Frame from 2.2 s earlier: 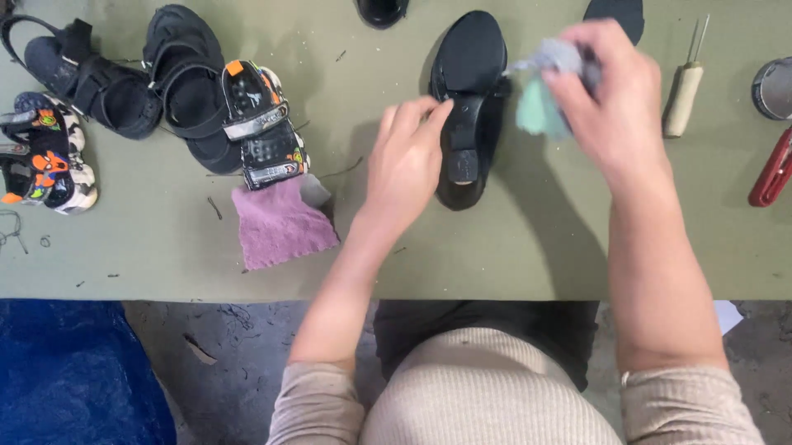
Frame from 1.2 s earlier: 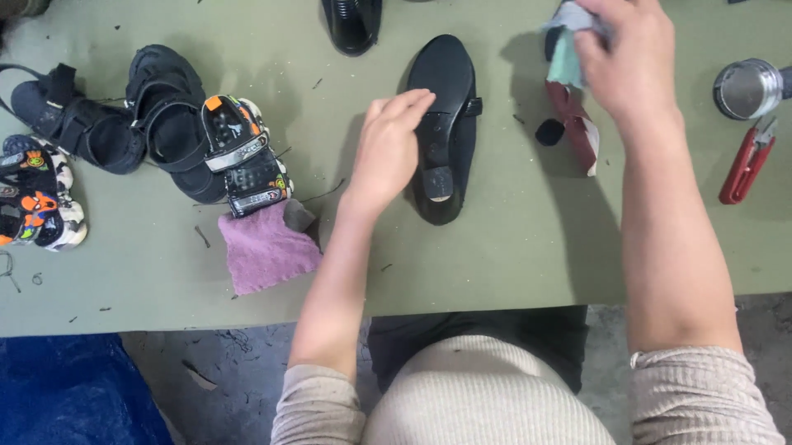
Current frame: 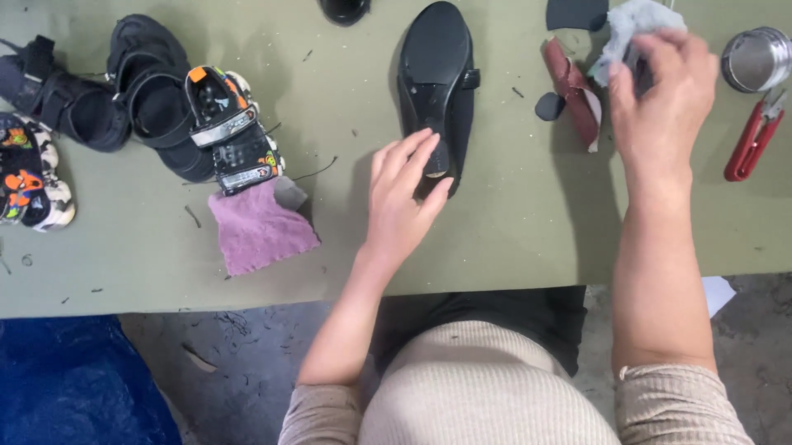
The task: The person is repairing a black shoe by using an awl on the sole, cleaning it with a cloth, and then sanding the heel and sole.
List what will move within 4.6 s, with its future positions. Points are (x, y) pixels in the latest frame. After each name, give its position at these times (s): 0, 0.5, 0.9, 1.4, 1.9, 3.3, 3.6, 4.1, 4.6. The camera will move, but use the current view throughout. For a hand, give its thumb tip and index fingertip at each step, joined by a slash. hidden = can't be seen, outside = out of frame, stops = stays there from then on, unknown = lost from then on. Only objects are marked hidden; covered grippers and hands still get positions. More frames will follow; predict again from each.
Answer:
grey fluffy cloth: (636, 32) (644, 50) stops
rolled reddish-brown sandpaper: (574, 93) (572, 68) (481, 99) (430, 109) (449, 86) (460, 71) (465, 75) (503, 95) (478, 134)
left hand: (444, 177)/(436, 141) (436, 175)/(431, 142) (437, 178)/(438, 162) (432, 179)/(443, 169) (431, 179)/(442, 170) (404, 105)/(422, 73) (400, 108)/(423, 73) (402, 152)/(413, 114) (438, 195)/(417, 142)
right hand: (615, 67)/(630, 43) (586, 100)/(588, 78) (522, 119)/(495, 88) (448, 102)/(458, 120) (491, 84)/(464, 80) (493, 71)/(465, 63) (504, 81)/(471, 69) (516, 106)/(511, 76) (497, 150)/(484, 129)

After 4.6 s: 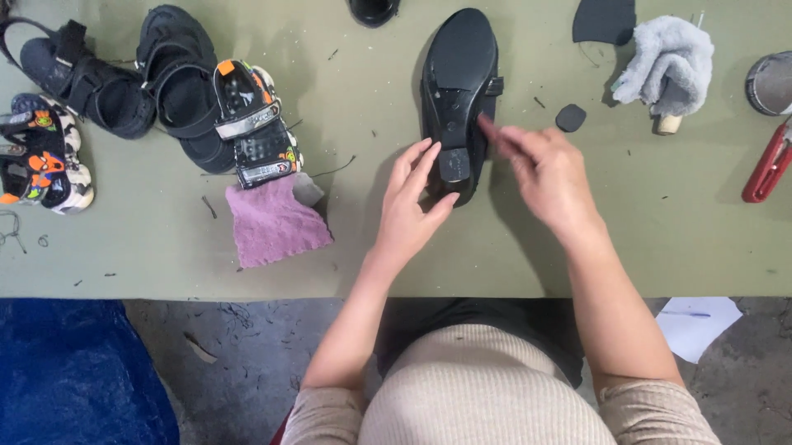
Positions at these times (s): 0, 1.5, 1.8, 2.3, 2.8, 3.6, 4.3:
rolled reddish-brown sandpaper: (499, 138) (510, 161) (514, 160) (507, 148) (517, 160) (504, 160) (508, 151)
left hand: (455, 197)/(438, 143) (476, 192)/(448, 145) stops
right hand: (516, 156)/(505, 135) (514, 187)/(511, 146) (517, 189)/(516, 147) (513, 181)/(511, 140) (520, 186)/(516, 147) (513, 193)/(507, 152) (513, 182)/(513, 142)

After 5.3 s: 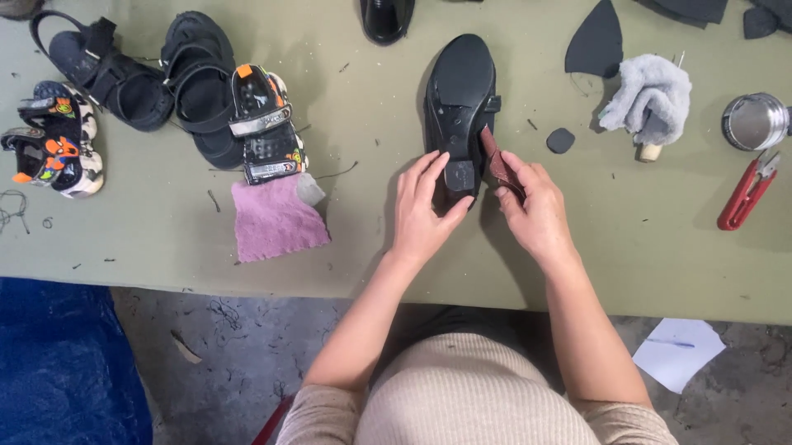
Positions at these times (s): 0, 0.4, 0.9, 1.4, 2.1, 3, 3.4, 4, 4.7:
rolled reddish-brown sandpaper: (500, 164) (495, 172) (505, 176) (494, 149) (481, 125) (463, 144) (515, 96) (509, 90) (545, 98)
left hand: (469, 199)/(445, 153) (470, 197)/(446, 153) (470, 197)/(445, 153) (469, 199)/(445, 155) (469, 200)/(444, 154) (468, 197)/(444, 153) (462, 193)/(438, 146) (432, 116)/(433, 93) (428, 119)/(434, 105)
right hand: (504, 191)/(506, 154) (507, 199)/(504, 164) (511, 201)/(506, 167) (503, 172)/(502, 142) (517, 145)/(487, 133) (508, 138)/(478, 138) (521, 128)/(524, 89) (520, 122)/(517, 86) (557, 126)/(553, 87)

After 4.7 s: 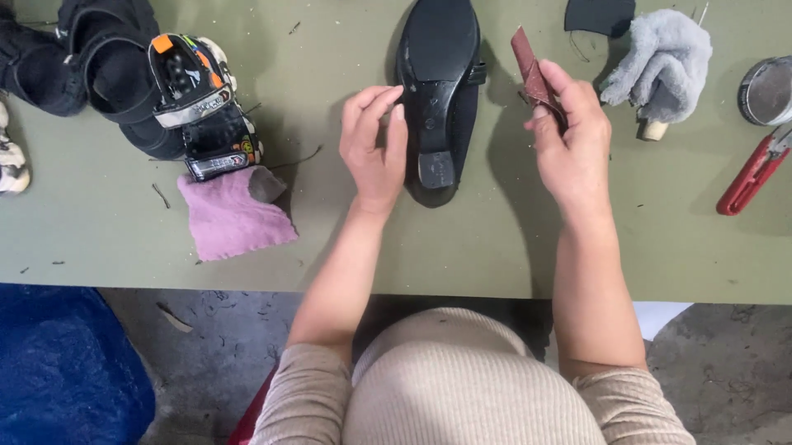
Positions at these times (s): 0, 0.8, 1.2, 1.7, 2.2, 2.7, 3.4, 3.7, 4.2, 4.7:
rolled reddish-brown sandpaper: (535, 77) (524, 49) (496, 53) (448, 107) (438, 131) (442, 124) (429, 28) outside (492, 46) (429, 2)
left hand: (392, 107)/(398, 91) (405, 118)/(405, 102) (407, 131)/(403, 112) (438, 161)/(410, 122) (442, 191)/(411, 137) (453, 201)/(422, 150) (368, 104)/(394, 63) (380, 111)/(424, 76) stops
right hand: (547, 111)/(545, 64) (540, 85)/(540, 34) (512, 86)/(506, 40) (473, 129)/(456, 112) (471, 143)/(451, 131) (483, 140)/(451, 129) (471, 34)/(445, 27) (509, 11)/outside (546, 51)/(505, 43) (480, 27)/(447, 18)

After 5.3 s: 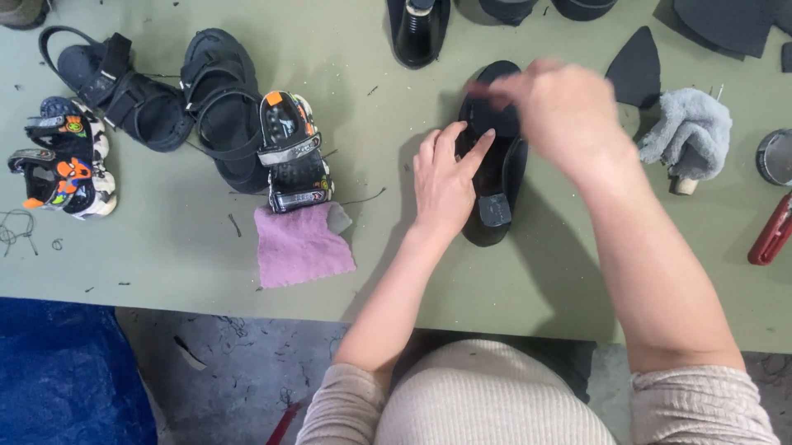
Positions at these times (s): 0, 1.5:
rolled reddish-brown sandpaper: (486, 93) (547, 95)
right hand: (535, 98)/(488, 87) (580, 114)/(555, 91)

